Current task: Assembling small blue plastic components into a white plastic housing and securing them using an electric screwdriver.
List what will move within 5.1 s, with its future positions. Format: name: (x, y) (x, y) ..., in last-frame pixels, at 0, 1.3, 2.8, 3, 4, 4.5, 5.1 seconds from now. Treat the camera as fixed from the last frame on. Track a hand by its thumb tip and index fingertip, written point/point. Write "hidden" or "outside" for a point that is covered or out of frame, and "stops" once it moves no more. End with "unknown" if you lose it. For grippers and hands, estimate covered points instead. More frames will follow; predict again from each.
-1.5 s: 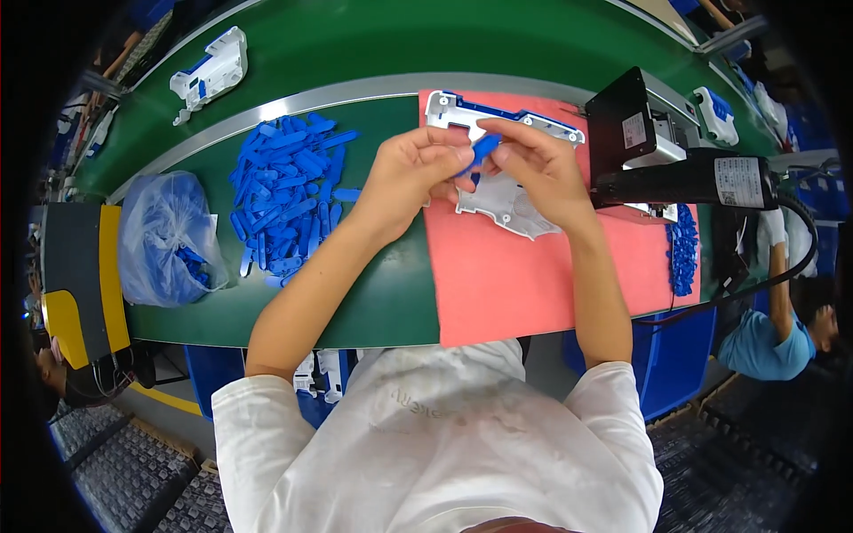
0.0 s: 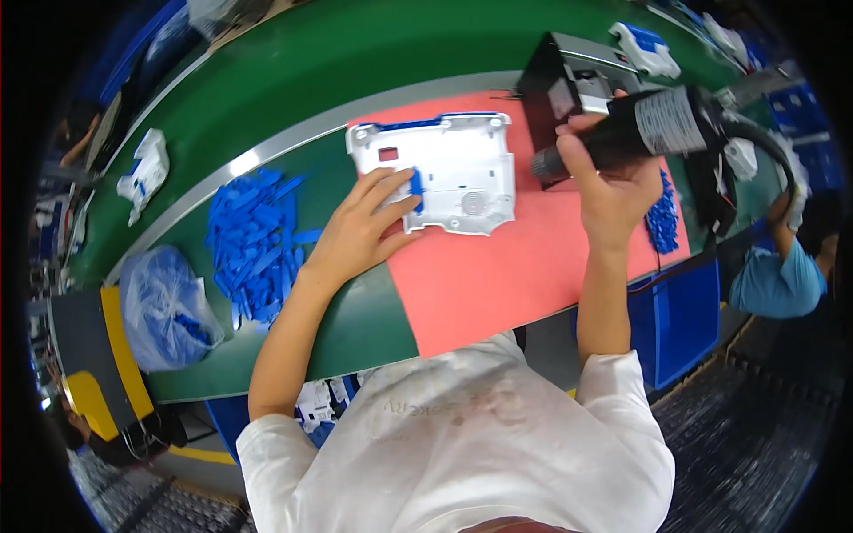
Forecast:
black electric screwdriver: (629, 133) (548, 95) (701, 182) (614, 146) (528, 124) (515, 115) (741, 208)
flat blue plastic strip: (417, 191) (443, 183) (440, 193) (449, 191) (448, 191) (447, 189) (441, 194)
left hand: (412, 236)/(415, 202) (446, 229)/(447, 198) (433, 239)/(441, 210) (438, 239)/(448, 208) (447, 237)/(450, 213) (445, 234)/(448, 210) (436, 236)/(443, 200)
right hand: (566, 137)/(616, 100) (459, 95)/(512, 38) (651, 143)/(698, 116) (540, 119)/(616, 64) (451, 115)/(499, 62) (435, 117)/(465, 76) (721, 157)/(730, 165)

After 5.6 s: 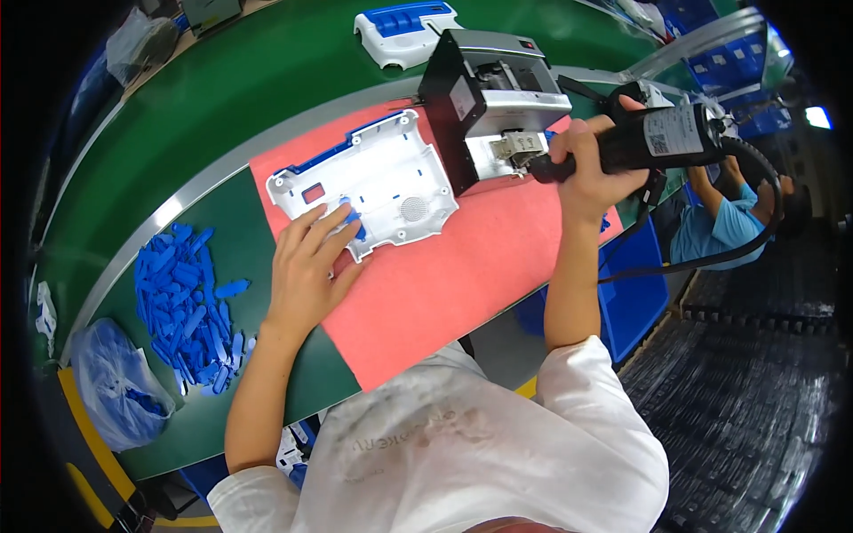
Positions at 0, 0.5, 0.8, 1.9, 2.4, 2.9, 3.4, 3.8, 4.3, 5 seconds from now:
black electric screwdriver: (626, 144) (464, 160) (458, 167) (448, 181) (461, 169) (654, 154) (613, 158) (424, 136) (416, 145) (605, 189)
left hand: (357, 264)/(354, 226) (362, 262)/(363, 226) (366, 259)/(362, 228) (366, 261)/(362, 231) (363, 261)/(361, 225) (360, 259)/(357, 223) (361, 259)/(351, 210) (363, 260)/(352, 208) (362, 261)/(351, 211) (360, 265)/(357, 228)
right hand: (574, 118)/(618, 95) (382, 151)/(447, 88) (379, 156)/(442, 93) (369, 175)/(411, 117) (378, 163)/(423, 114) (619, 114)/(658, 101) (552, 130)/(607, 89) (347, 154)/(381, 83) (336, 171)/(363, 112) (524, 159)/(599, 108)

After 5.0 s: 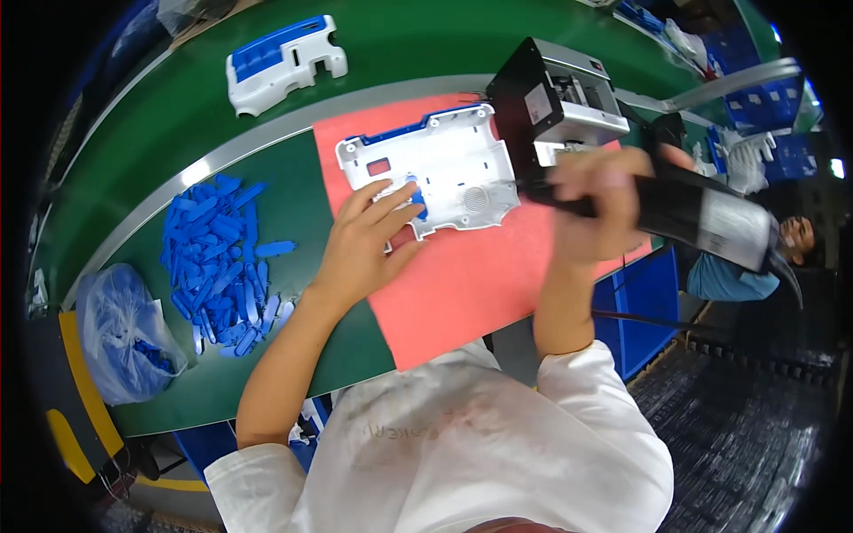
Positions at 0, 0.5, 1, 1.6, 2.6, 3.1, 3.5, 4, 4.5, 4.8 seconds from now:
white plastic housing with blue trim: (429, 172) (429, 172) (429, 172) (429, 172) (429, 172) (429, 172) (429, 158) (319, 34) (351, 37) (351, 37)
white plastic housing with blue trim: (284, 64) (284, 64) (284, 64) (284, 64) (284, 64) (284, 64) (284, 64) (284, 64) (124, 165) (127, 157)
black electric screwdriver: (662, 207) (685, 170) (683, 178) (677, 178) (523, 179) (511, 217) (654, 219) (641, 219) (619, 133) (619, 133)
flat blue plastic strip: (417, 199) (426, 194) (423, 195) (420, 196) (413, 196) (411, 199) (412, 189) (378, 128) (338, 57) (338, 57)
left hand: (412, 244)/(416, 207) (408, 243)/(414, 209) (407, 244)/(412, 209) (407, 244)/(413, 205) (417, 244)/(425, 213) (416, 247)/(418, 216) (415, 216)/(402, 195) (356, 55)/(331, 60) (157, 135)/(133, 132) (144, 144)/(135, 138)
right hand: (602, 170)/(666, 139) (650, 140)/(686, 128) (651, 145)/(681, 133) (639, 151)/(676, 133) (451, 176)/(490, 125) (439, 211)/(475, 173) (633, 197)/(670, 140) (557, 230)/(582, 188) (604, 220)/(618, 200) (590, 194)/(595, 179)

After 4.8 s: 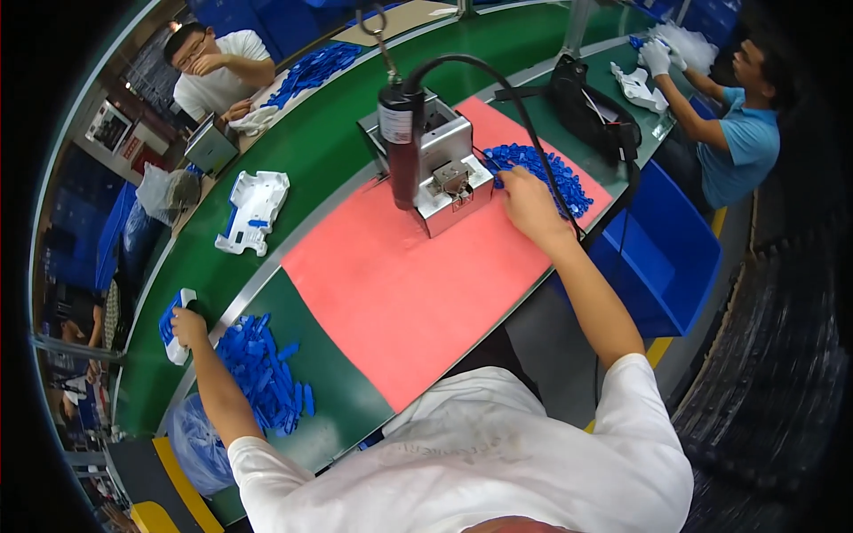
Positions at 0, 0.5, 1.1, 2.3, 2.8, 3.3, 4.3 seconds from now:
white plastic housing with blue trim: (177, 325) (142, 342) (347, 285) stops
black electric screwdriver: (403, 144) (403, 144) (403, 144) (403, 144) (403, 144) (403, 144) (467, 122)
flat blue plastic strip: hidden hidden hidden (297, 333) (355, 312) (358, 311) (365, 295)
left hand: (188, 314)/(179, 312) (134, 349)/(132, 347) (328, 309)/(339, 304) (304, 343)/(294, 333) (359, 336)/(343, 313) (372, 355)/(359, 323) (372, 332)/(368, 305)
right hand: (510, 189)/(506, 175) (500, 182)/(503, 180) (510, 203)/(509, 191) (343, 300)/(334, 295) (353, 303)/(347, 298) (354, 302)/(347, 292) (450, 117)/(473, 76)

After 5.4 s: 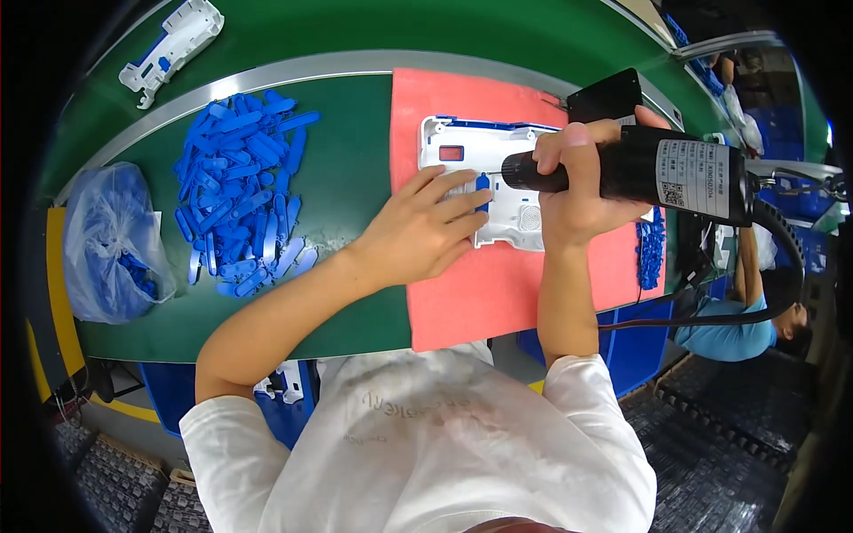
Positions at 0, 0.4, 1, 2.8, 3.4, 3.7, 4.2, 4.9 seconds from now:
black electric screwdriver: (629, 171) (616, 163) (599, 153) (631, 202) (629, 207) (625, 206) (616, 219) (736, 271)
right hand: (569, 123)/(634, 103) (549, 119)/(608, 95) (539, 120)/(594, 98) (578, 163)/(635, 135) (579, 166)/(636, 142) (569, 168)/(629, 143) (541, 176)/(594, 154) (737, 234)/(761, 240)

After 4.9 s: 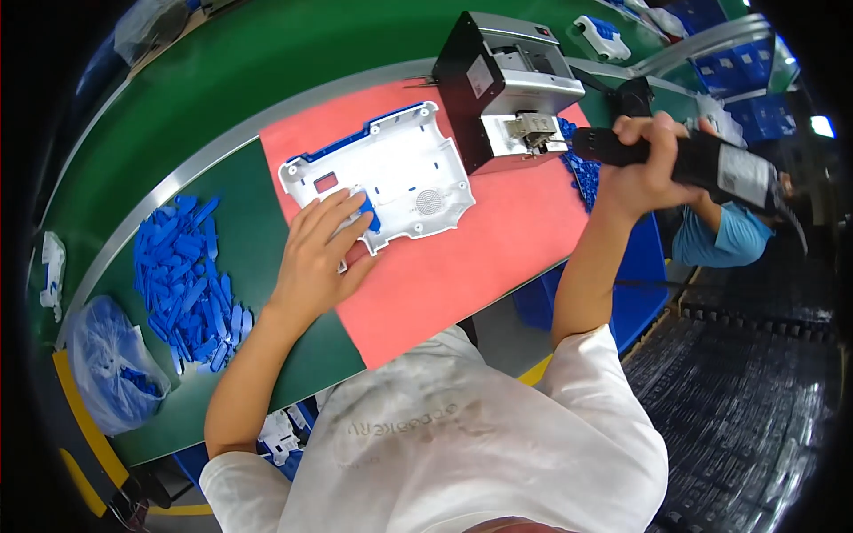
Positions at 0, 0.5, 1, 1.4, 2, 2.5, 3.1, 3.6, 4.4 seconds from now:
black electric screwdriver: (677, 159) (671, 143) (702, 157) (712, 122) (646, 136) (463, 122) (440, 137) (442, 154) (642, 125)
right hand: (654, 115)/(691, 110) (645, 104)/(679, 93) (691, 113)/(717, 111) (688, 74)/(718, 80) (602, 108)/(637, 89) (380, 137)/(418, 67) (360, 151)/(386, 92) (354, 170)/(370, 120) (611, 93)/(643, 81)

